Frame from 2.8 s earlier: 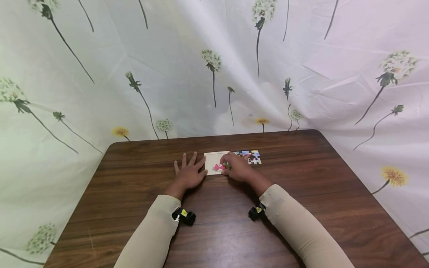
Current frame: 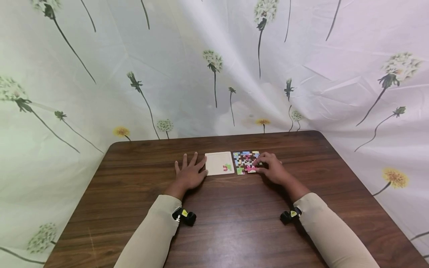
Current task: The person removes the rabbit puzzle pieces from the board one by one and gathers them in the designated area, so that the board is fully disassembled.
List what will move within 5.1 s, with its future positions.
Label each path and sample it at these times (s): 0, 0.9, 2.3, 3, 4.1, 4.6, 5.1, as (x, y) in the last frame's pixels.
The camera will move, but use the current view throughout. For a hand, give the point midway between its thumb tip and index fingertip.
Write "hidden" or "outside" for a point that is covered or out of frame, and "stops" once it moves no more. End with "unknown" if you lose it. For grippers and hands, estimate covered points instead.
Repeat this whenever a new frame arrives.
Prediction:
right hand: (245, 168) (245, 170) (229, 167) (220, 168) stops

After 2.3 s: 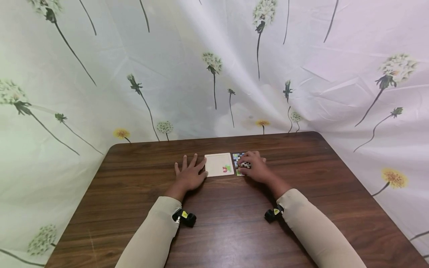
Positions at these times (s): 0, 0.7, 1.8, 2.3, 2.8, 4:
green and red puzzle piece: (227, 168) (227, 168) (226, 168) (225, 168) (225, 168) (249, 164)
right hand: (229, 168) (220, 169) (219, 168) (218, 168) (218, 168) (239, 164)

